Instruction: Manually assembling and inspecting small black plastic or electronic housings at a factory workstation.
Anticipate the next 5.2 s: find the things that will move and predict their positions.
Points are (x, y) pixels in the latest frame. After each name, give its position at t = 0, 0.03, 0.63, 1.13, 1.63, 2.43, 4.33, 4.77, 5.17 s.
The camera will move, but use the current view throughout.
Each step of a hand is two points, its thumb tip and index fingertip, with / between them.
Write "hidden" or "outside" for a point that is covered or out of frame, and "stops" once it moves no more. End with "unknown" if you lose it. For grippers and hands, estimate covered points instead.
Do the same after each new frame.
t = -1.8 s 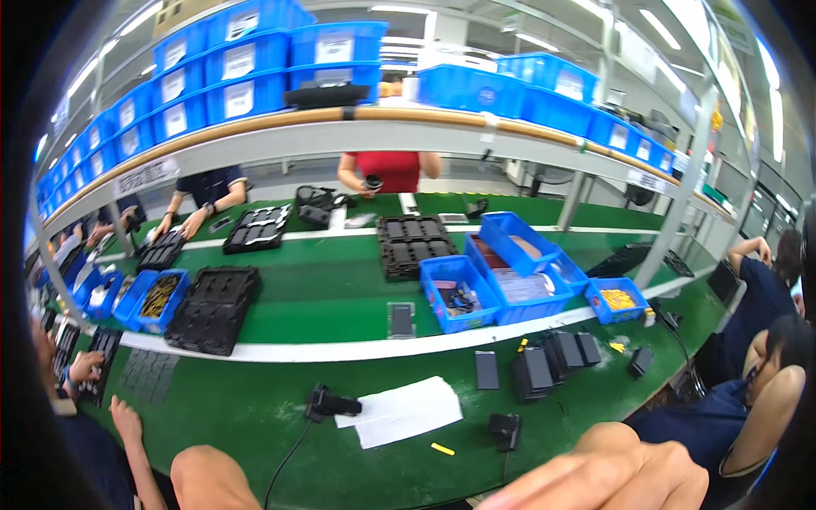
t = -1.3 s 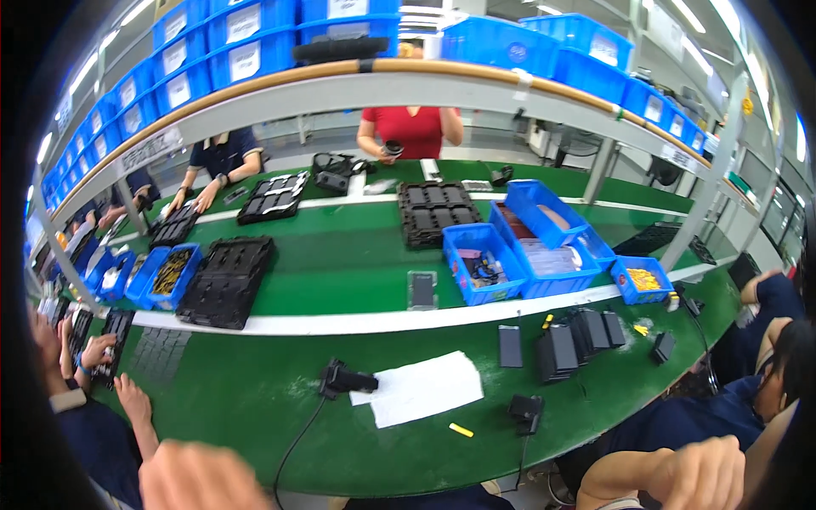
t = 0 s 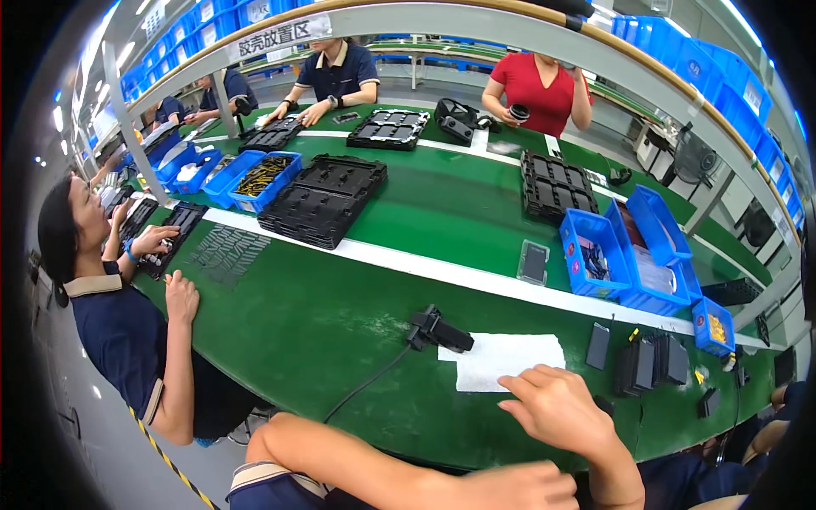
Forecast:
black strap-on device with cable: (437, 331) (437, 331) (435, 337) (438, 356) (443, 350) (429, 359) (492, 358) (449, 381) (415, 407)
left hand: outside outside (445, 381)/(449, 357) (456, 377)/(463, 345) (454, 361)/(466, 350) (403, 353)/(413, 318) (557, 334)/(535, 199) (599, 337)/(598, 202) (593, 243)/(591, 210)
right hand: (511, 406)/(510, 385) (503, 402)/(502, 379) (453, 350)/(458, 338) (459, 359)/(462, 347) (430, 338)/(445, 337) (443, 383)/(429, 335) (491, 375)/(500, 349) (454, 401)/(471, 373) (425, 429)/(444, 400)

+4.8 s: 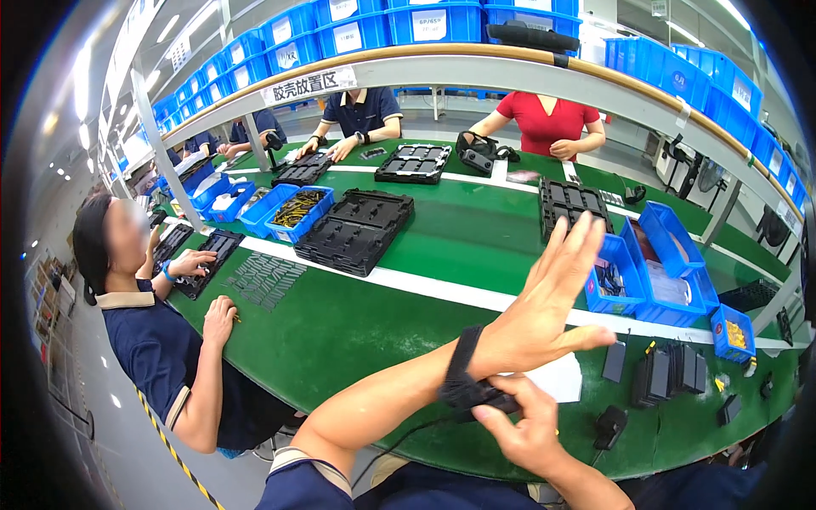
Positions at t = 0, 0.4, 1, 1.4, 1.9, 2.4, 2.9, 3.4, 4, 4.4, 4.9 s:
black strap-on device with cable: (469, 385) (437, 408) (434, 427) (414, 442) (402, 447) (433, 467) (436, 466) (410, 463) (447, 429) (356, 379) (449, 398)
small yellow strip: (551, 426) (551, 426) (551, 426) (551, 426) (551, 426) (551, 426) (551, 426) (551, 426) (556, 432) (451, 301) (587, 377)
left hand: (605, 345)/(595, 225) (590, 260)/(592, 232) (543, 281)/(587, 258) (558, 342)/(606, 303) outside outside outside outside (551, 427)/(547, 421) (447, 302)/(435, 300) (586, 376)/(580, 372)
right hand: (475, 408)/(490, 382) (448, 433)/(465, 406) (480, 422)/(473, 397) (444, 439)/(428, 425) (450, 437)/(428, 432) (461, 435)/(441, 420) (455, 436)/(445, 421) (466, 436)/(445, 422) (644, 419)/(642, 411) (649, 398)/(647, 390) (614, 395)/(620, 380)

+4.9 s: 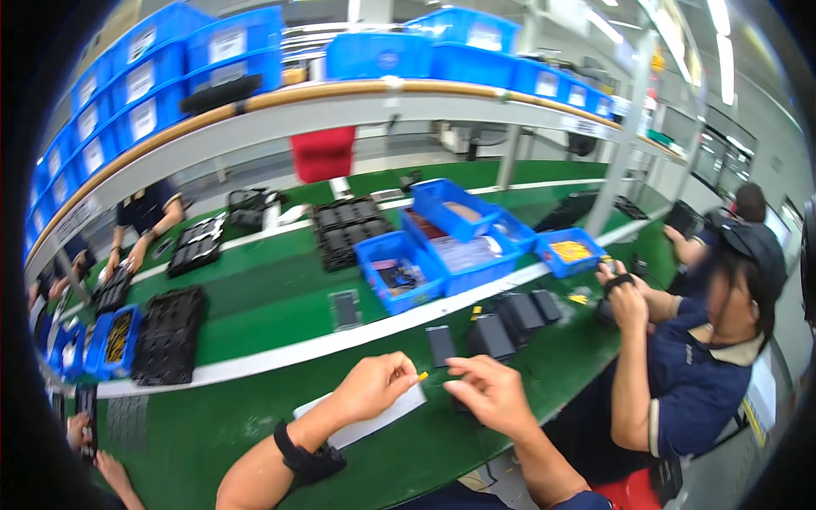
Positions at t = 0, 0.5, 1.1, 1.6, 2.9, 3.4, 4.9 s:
black strap-on device with cable: (306, 459) (314, 458) (311, 458) hidden (323, 471) (330, 484) (330, 473)
black strap-on device with cable: (472, 406) (472, 406) (472, 406) (472, 406) (467, 405) (458, 421) (447, 406)
small yellow strip: (421, 377) (490, 304) hidden hidden hidden hidden hidden
left hand: (416, 379)/(410, 377) (418, 386)/(414, 374) (401, 387)/(403, 384) (396, 397)/(397, 392) (430, 422)/(436, 378) (436, 428)/(435, 407) (435, 411)/(440, 404)
right hand: (455, 382)/(453, 366) (506, 303)/(502, 298) (507, 291)/(509, 287) (512, 301)/(512, 294) (460, 424)/(482, 398) (469, 428)/(480, 413) (466, 407)/(466, 402)

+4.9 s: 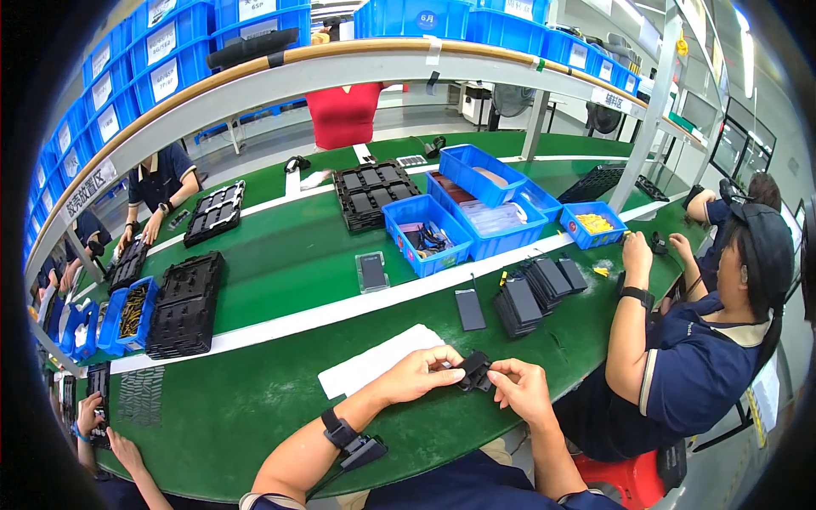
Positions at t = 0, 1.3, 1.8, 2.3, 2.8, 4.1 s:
black strap-on device with cable: (352, 442) (354, 452) (351, 449) (359, 456) stops
black strap-on device with cable: (474, 371) (472, 379) (477, 372) (488, 378) (487, 378) (494, 373)
left hand: (461, 376)/(465, 370) (472, 391)/(467, 385) (468, 377)/(472, 378) (478, 386)/(482, 381) (475, 392)/(467, 376) (485, 402)/(490, 390)
right hand: (490, 374)/(489, 369) (497, 359)/(488, 347) (506, 355)/(502, 345) (491, 385)/(484, 372) (492, 380)/(492, 380) (491, 391)/(494, 330)

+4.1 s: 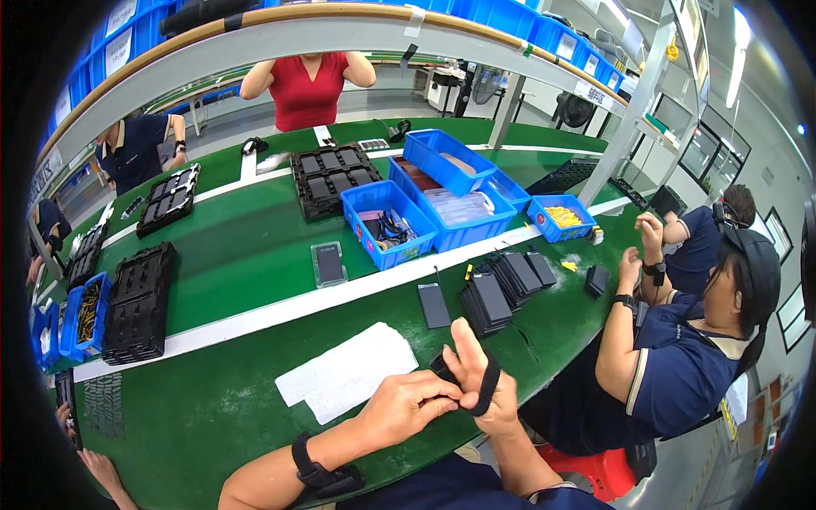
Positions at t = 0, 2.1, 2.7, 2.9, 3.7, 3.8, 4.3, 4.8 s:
black strap-on device with cable: (324, 473) (346, 484) (357, 457) (354, 456) (343, 465) (336, 472) (362, 492) (366, 496)
black strap-on device with cable: (465, 379) (503, 392) (489, 404) (493, 394) (480, 389) (490, 385) (481, 406) (486, 418)
left hand: (456, 406)/(460, 393) (487, 422)/(492, 410) (507, 384)/(500, 373) (500, 380)/(493, 374) (478, 366)/(457, 360) (470, 382)/(447, 368) (492, 415)/(486, 407) (498, 432)/(480, 409)
right hand: (463, 398)/(464, 331) (402, 257)/(394, 255) (370, 288)/(365, 286) (371, 305)/(367, 304) (375, 280)/(369, 280) (385, 266)/(381, 267) (357, 321)/(353, 316) (365, 309)/(355, 307)

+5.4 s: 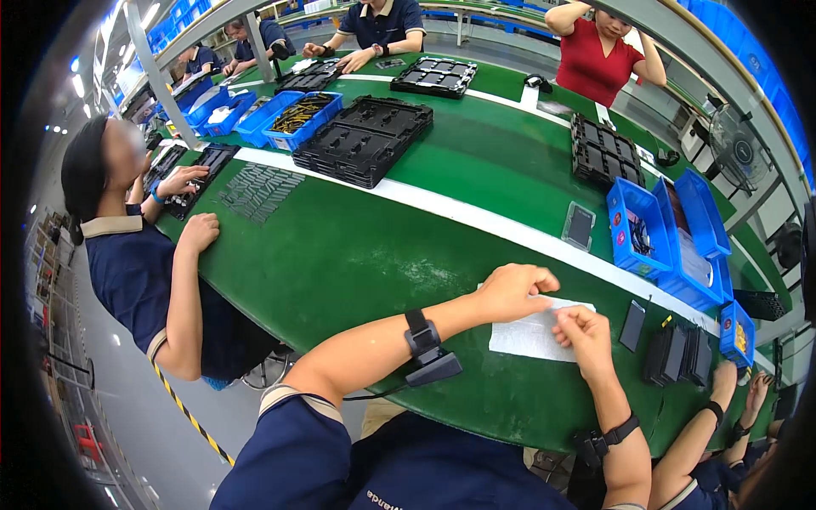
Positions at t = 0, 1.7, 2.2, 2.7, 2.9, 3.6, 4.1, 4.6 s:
black strap-on device with cable: (428, 352) (529, 404) (518, 418) (516, 420) (514, 422) (519, 425) (373, 360) (277, 329)
black strap-on device with cable: (602, 440) (604, 485) (593, 506) hidden hidden hidden (641, 470) (649, 454)
stack of black rectangular panels: (664, 356) (661, 351) (651, 366) (647, 376) (647, 382) (652, 383) (549, 283) (407, 243)
stack of black rectangular panels: (692, 353) (692, 353) (692, 353) (692, 353) (692, 353) (692, 353) (692, 353) (674, 350)
left hand: (555, 298)/(558, 287) (658, 376)/(647, 334) (644, 379)/(631, 336) (643, 392)/(632, 344) (641, 400)/(631, 351) (640, 403)/(640, 349) (527, 290)/(513, 233) (378, 248)/(388, 204)
right hand: (561, 316)/(556, 317) (656, 369)/(652, 362) (641, 394)/(642, 380) (640, 408)/(640, 393) (640, 414)/(640, 399) (647, 409)/(642, 400) (706, 350)/(715, 343) (692, 343)/(678, 348)

